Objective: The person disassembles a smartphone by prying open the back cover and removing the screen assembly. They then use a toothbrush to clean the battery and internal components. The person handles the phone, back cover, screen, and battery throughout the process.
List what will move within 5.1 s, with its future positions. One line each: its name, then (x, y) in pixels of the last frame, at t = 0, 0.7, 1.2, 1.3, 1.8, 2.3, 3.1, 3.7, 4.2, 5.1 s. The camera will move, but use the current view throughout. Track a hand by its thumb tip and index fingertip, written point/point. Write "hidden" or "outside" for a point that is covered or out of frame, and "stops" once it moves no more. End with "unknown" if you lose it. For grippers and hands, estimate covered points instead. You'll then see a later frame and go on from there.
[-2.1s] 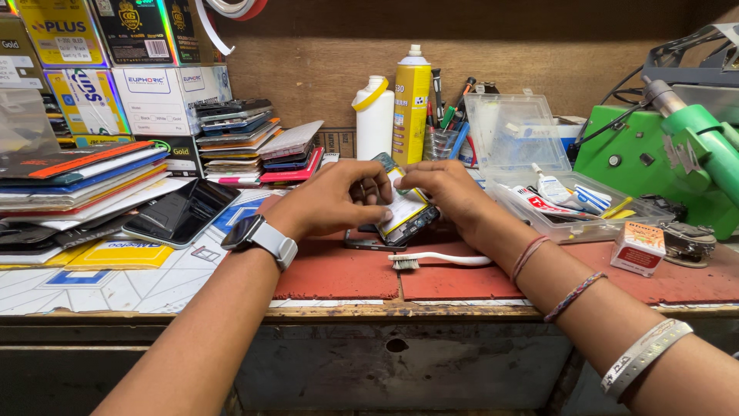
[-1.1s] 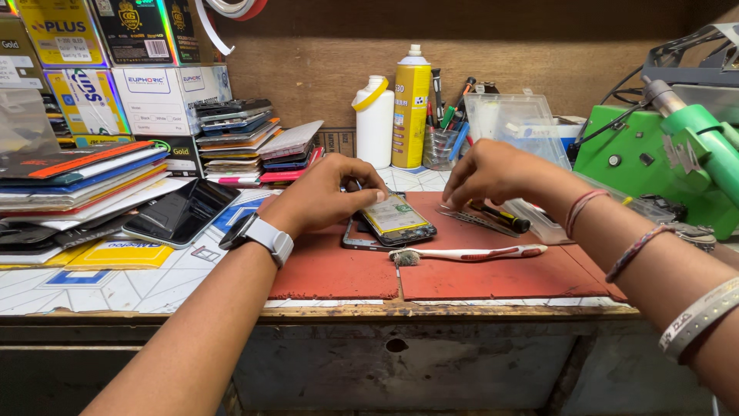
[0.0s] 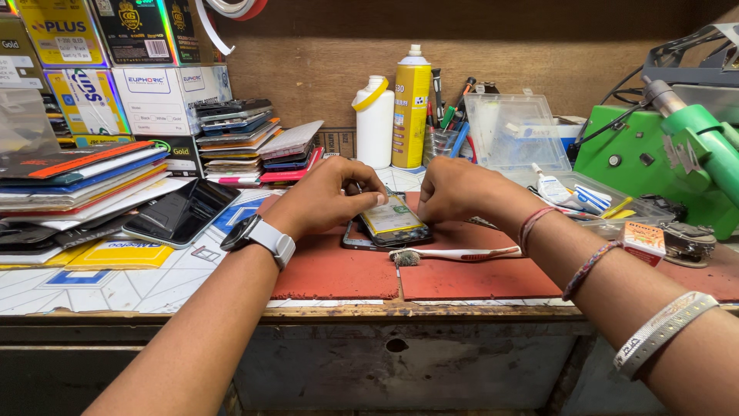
small thin metal blade: hidden (392, 189) (398, 216) (399, 221) (405, 228) (404, 228) (404, 228) (403, 229) (404, 225) (406, 217)
left hand: (381, 202)/(383, 200) (389, 191)/(388, 187) (380, 216)/(389, 207) (382, 225)/(390, 215) (380, 247)/(395, 224) (380, 250)/(395, 227) (381, 248)/(393, 229) (382, 246)/(392, 229) (384, 246)/(392, 233) (364, 245)/(379, 225)
right hand: (423, 222)/(432, 218) (403, 185)/(398, 183) (416, 213)/(409, 214) (422, 213)/(412, 218) (417, 224)/(411, 223) (415, 221)/(407, 218) (417, 224)/(413, 222) (412, 224)/(405, 220) (419, 206)/(409, 199) (419, 208)/(410, 210)

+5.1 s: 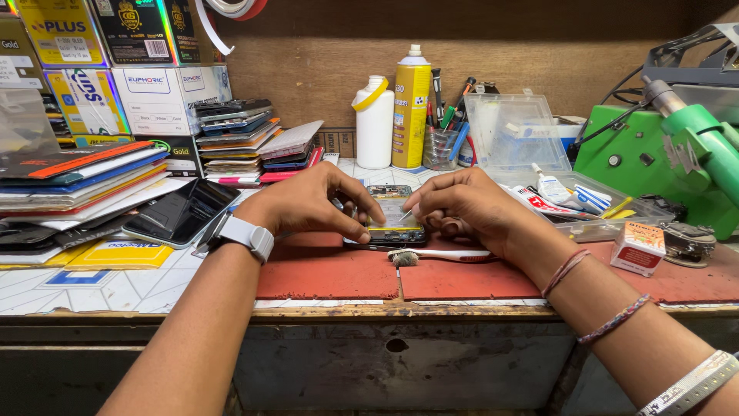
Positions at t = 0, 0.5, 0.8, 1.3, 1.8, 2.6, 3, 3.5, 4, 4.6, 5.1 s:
opened smartphone with yellow-edged battery: (394, 216) (395, 217) (396, 220) (397, 222) (395, 222) (407, 213) (403, 213) (410, 186) (445, 155) (450, 148) (453, 151)
black phone inner frame: (363, 244) (363, 244) (363, 244) (363, 244) (363, 244) (363, 244) (363, 244) (363, 244) (377, 221) (389, 167) (404, 189)
left hand: (364, 244)/(379, 224) (365, 243)/(382, 225) (377, 243)/(389, 223) (384, 239)/(391, 221) (384, 239)/(392, 224) (380, 218)/(381, 211) (378, 212)/(372, 209) (389, 188)/(391, 194) (355, 199)/(342, 195) (357, 159)/(349, 163) (373, 171)/(371, 173)
right hand: (419, 207)/(411, 209) (408, 210)/(399, 207) (409, 218)/(400, 214) (412, 223)/(406, 220) (412, 228)/(409, 224) (449, 182)/(448, 182) (422, 210)/(447, 219) (428, 178)/(438, 181) (479, 150)/(476, 154) (488, 145)/(486, 152) (488, 147)/(498, 153)

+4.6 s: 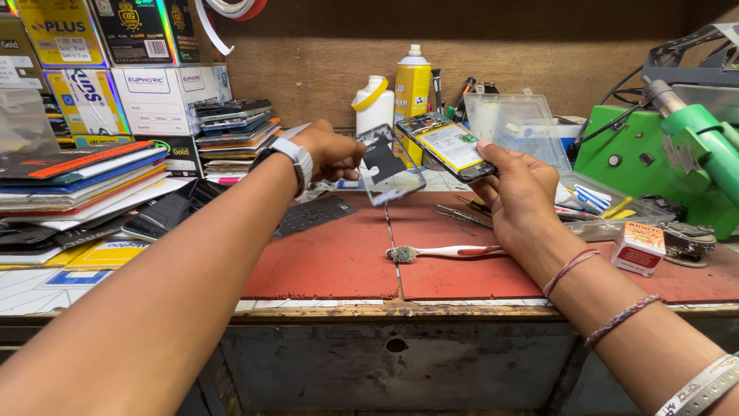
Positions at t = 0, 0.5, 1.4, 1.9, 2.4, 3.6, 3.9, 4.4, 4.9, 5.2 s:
opened smartphone with yellow-edged battery: (448, 147) (451, 149) (453, 150) (451, 152) (448, 153) (446, 154) (437, 157) (426, 139) (402, 149) (391, 156)
black phone inner frame: (387, 165) (402, 188) (384, 185) stops
dark grey phone back cover: (312, 215) (312, 215) (312, 215) (297, 219) (297, 219) (295, 206) (295, 207) (282, 208) stops
left hand: (356, 158)/(347, 162) (371, 170)/(369, 172) (373, 185)/(370, 176) (327, 222)/(305, 201) (326, 222)/(308, 207) (315, 212)/(310, 195) (312, 217)/(312, 195) (412, 130)/(429, 140) (381, 139)/(401, 139) (371, 142)/(397, 141)
right hand: (486, 143)/(485, 150) (486, 146)/(497, 152) (489, 143)/(500, 151) (487, 145)/(498, 151) (485, 146)/(495, 152) (484, 146)/(493, 153) (471, 147)/(481, 153) (471, 140)/(476, 145) (439, 162)/(438, 165) (423, 175)/(425, 171)

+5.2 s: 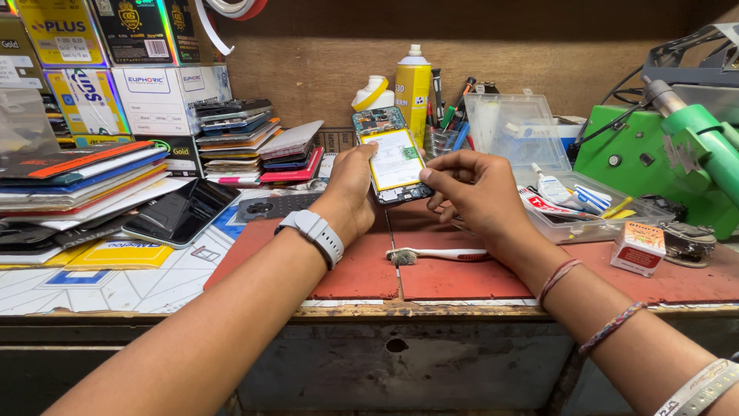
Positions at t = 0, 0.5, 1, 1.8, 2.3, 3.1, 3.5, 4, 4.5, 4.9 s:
opened smartphone with yellow-edged battery: (393, 156) (367, 158) (363, 158) (399, 162) (392, 159) (401, 163) (402, 166) (384, 163) stops
white and red toothbrush: (448, 254) (430, 253) (427, 254) (429, 178) (436, 177) (424, 178) (423, 177) (439, 177) (435, 178) (433, 178)
left hand: (373, 142)/(398, 141) (344, 142)/(362, 138) (324, 133)/(380, 136) (370, 134)/(408, 142) (362, 132)/(402, 136) (372, 135)/(412, 144) (375, 131)/(419, 143) (402, 149)/(394, 143) (400, 158)/(387, 145) (395, 159)/(384, 145)
right hand: (425, 176)/(426, 171) (410, 209)/(417, 205) (414, 261)/(424, 247) (416, 178)/(435, 174) (421, 175)/(439, 175) (408, 182)/(429, 179) (407, 181)/(424, 176) (423, 171)/(432, 162) (421, 176)/(429, 167) (419, 177)/(427, 168)

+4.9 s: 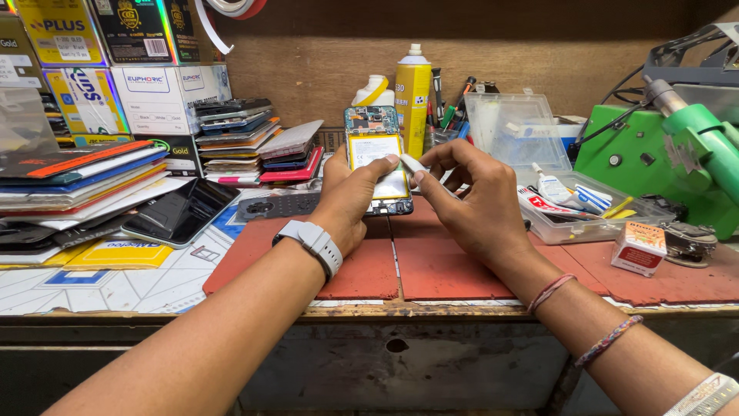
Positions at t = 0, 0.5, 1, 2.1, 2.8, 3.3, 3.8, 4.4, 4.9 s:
opened smartphone with yellow-edged battery: (378, 161) (378, 161) (377, 161) (376, 163) (379, 162) (390, 165) stops
white and red toothbrush: (432, 177) (430, 176) (428, 178) (439, 177) (443, 182) (443, 188) (435, 191) (436, 183) (441, 185)
left hand: (394, 157)/(383, 143) (394, 159)/(383, 145) (390, 161)/(381, 143) (393, 161)/(379, 144) (384, 157)/(384, 147) (382, 148)/(392, 143) (378, 145)/(388, 141) stops

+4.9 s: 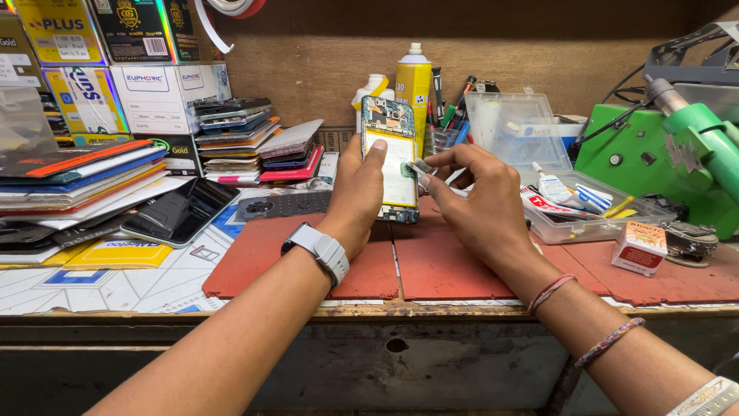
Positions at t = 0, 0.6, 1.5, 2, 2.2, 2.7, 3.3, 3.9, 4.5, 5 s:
white and red toothbrush: (441, 184) (439, 189) (430, 199) (433, 201) (433, 196) (435, 196) (439, 183) (439, 186) (452, 185) (454, 185)
left hand: (379, 141)/(391, 136) (378, 142)/(390, 139) (369, 143)/(381, 139) (385, 148)/(384, 143) (393, 161)/(381, 144) (395, 163)/(382, 144) (395, 166)/(384, 149) (397, 157)/(390, 147) (413, 155)/(403, 148) (416, 155)/(407, 152)
right hand: (426, 180)/(429, 163) (420, 186)/(422, 169) (409, 197)/(409, 184) (405, 199)/(408, 181) (409, 194)/(414, 176) (412, 193)/(417, 176) (420, 183)/(424, 162) (422, 183)/(425, 164) (419, 171)/(431, 162) (425, 167)/(429, 161)

